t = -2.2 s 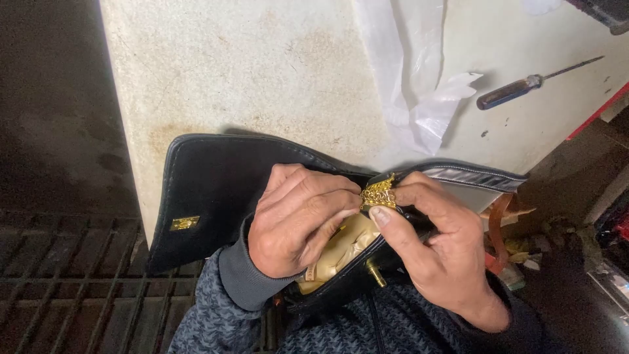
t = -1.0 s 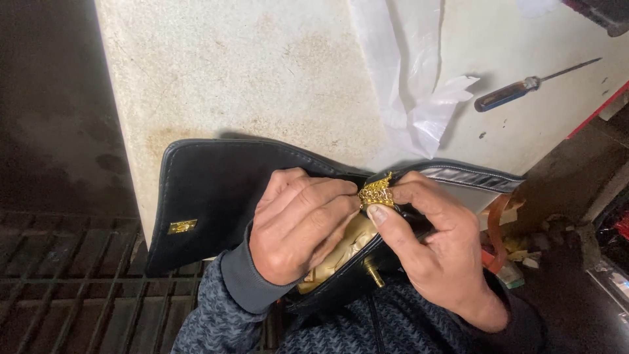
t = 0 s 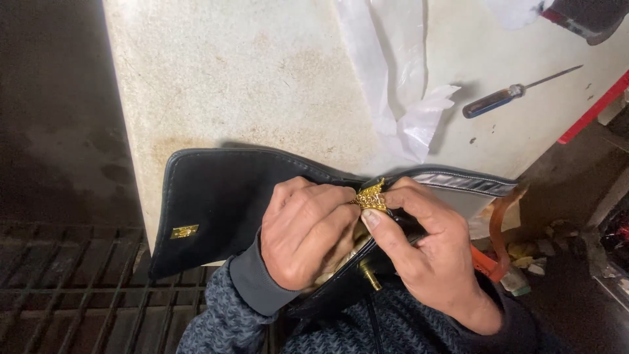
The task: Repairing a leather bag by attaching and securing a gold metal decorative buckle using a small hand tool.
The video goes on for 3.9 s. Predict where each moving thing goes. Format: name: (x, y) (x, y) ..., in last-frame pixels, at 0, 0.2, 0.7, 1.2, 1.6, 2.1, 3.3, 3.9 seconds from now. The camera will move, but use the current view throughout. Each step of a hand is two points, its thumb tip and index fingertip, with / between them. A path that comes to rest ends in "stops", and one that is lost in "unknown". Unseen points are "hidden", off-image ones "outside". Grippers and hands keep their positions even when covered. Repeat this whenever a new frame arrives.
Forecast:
gold decorative buckle: (371, 197) (371, 197) (370, 196) (368, 196) (368, 197) (369, 199) (366, 206) (365, 210)
left hand: (361, 219)/(354, 211) (353, 215)/(354, 209) (344, 221)/(354, 208) (349, 220)/(349, 210) (338, 220)/(344, 210) (341, 219)/(349, 208) (288, 226)/(297, 223) (331, 242)/(331, 229)
right hand: (371, 212)/(374, 217) (370, 211)/(371, 214) (371, 210)/(373, 216) (371, 209)/(371, 218) (370, 210)/(371, 216) (370, 214)/(373, 219) (366, 220)/(377, 231) (365, 225)/(373, 229)

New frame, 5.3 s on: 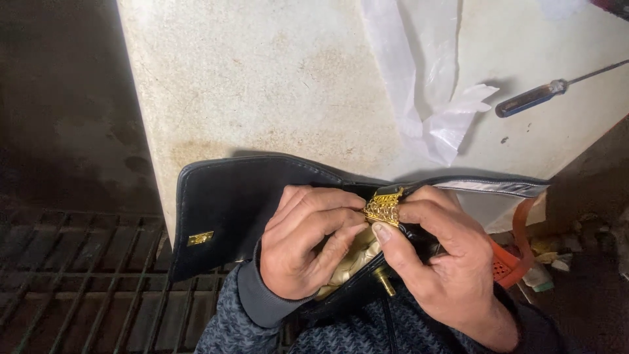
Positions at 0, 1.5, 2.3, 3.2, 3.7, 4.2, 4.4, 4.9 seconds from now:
black leather bag: (300, 224) (299, 227) (298, 225) (369, 262) (366, 246) (290, 278) (268, 291) (272, 270)
gold decorative buckle: (383, 207) (386, 211) (387, 208) (426, 206) (452, 205) (382, 239) (365, 264) (370, 250)
small dark-handled screwdriver: (553, 88) (553, 88) (553, 88) (553, 88) outside outside outside (277, 346)
left hand: (357, 226)/(360, 220) (354, 221)/(365, 231) (351, 225)/(359, 225) (600, 202)/outside outside outside outside outside
right hand: (380, 224)/(385, 221) (379, 231)/(390, 226) (379, 224)/(392, 223) (470, 241)/(476, 237) (463, 219)/(459, 211) (371, 255)/(377, 254) (361, 278)/(373, 284) (363, 264)/(367, 268)

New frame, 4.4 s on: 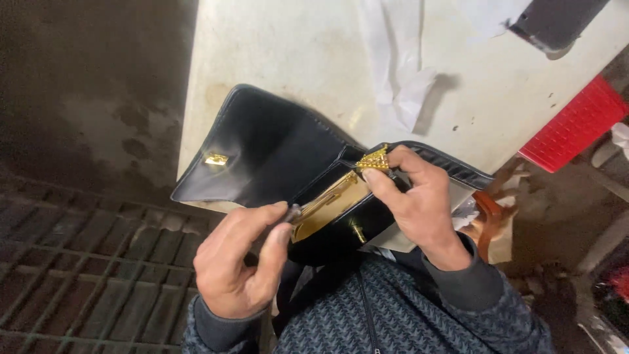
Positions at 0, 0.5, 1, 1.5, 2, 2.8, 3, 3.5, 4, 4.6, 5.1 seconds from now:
black leather bag: (305, 179) (307, 169) (308, 166) (311, 163) (314, 160) (315, 152) (316, 150) (317, 148) stops
gold decorative buckle: (374, 160) (377, 152) (379, 151) (382, 149) (384, 147) (384, 141) (383, 139) stops
small dark-handled screwdriver: (296, 212) (319, 196) (323, 188) (324, 187) (326, 183) (335, 179) (340, 180) (332, 181) (335, 185) (341, 184) (342, 183)
left hand: (288, 227)/(283, 208) (307, 206)/(304, 192) (314, 194)/(311, 183) (318, 191)/(315, 180) (321, 186)/(317, 176) (332, 183)/(337, 170) (337, 184)/(343, 171) (337, 178)/(333, 167) (347, 181)/(337, 166) (344, 181)/(344, 169) (341, 174)/(342, 166)
right hand: (370, 170)/(378, 176) (372, 163)/(374, 165) (373, 163)/(374, 160) (378, 160)/(379, 158) (380, 158)/(383, 158) (378, 151)/(384, 152) (379, 150)/(384, 149) (376, 151)/(382, 147) (375, 150)/(388, 150) stops

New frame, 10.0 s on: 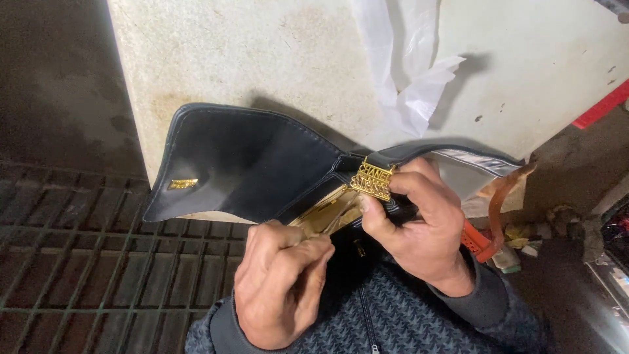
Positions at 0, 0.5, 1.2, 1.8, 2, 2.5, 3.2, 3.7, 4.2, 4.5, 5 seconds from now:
left hand: (326, 253)/(321, 243) (329, 260)/(317, 250) (324, 260)/(314, 244) (320, 253)/(311, 238) (323, 250)/(318, 237) (332, 247)/(322, 233) (330, 246)/(327, 236) (327, 252)/(314, 238) (335, 250)/(324, 236) (336, 247)/(322, 235) (319, 237)/(317, 224)

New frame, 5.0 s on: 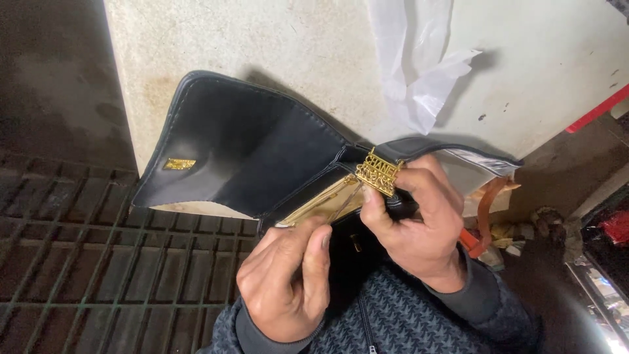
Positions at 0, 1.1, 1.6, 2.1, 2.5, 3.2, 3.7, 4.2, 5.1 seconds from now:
black leather bag: (295, 171) (295, 170) (295, 170) (296, 171) (297, 168) (299, 167) (318, 177) (312, 172) (317, 172)
gold decorative buckle: (378, 172) (376, 173) (377, 173) (379, 173) (389, 173) (389, 162) (399, 163) (400, 173) (409, 168)
small dark-handled screwdriver: (329, 221) (329, 217) (330, 221) (323, 229) (301, 227) (309, 245) (329, 238) (345, 171) (342, 201)
left hand: (324, 235)/(322, 222) (331, 232)/(321, 219) (329, 231)/(327, 227) (329, 243)/(316, 223) (303, 244)/(302, 217) (308, 262)/(310, 232) (313, 253)/(332, 234) (378, 194)/(365, 181) (349, 207)/(364, 200)
right hand: (367, 187)/(386, 184) (367, 186)/(391, 189) (369, 186)/(389, 187) (372, 188)/(390, 188) (378, 190)/(387, 187) (381, 180)/(380, 164) (393, 182)/(395, 174) (401, 189)/(395, 172) (405, 186)/(403, 173)

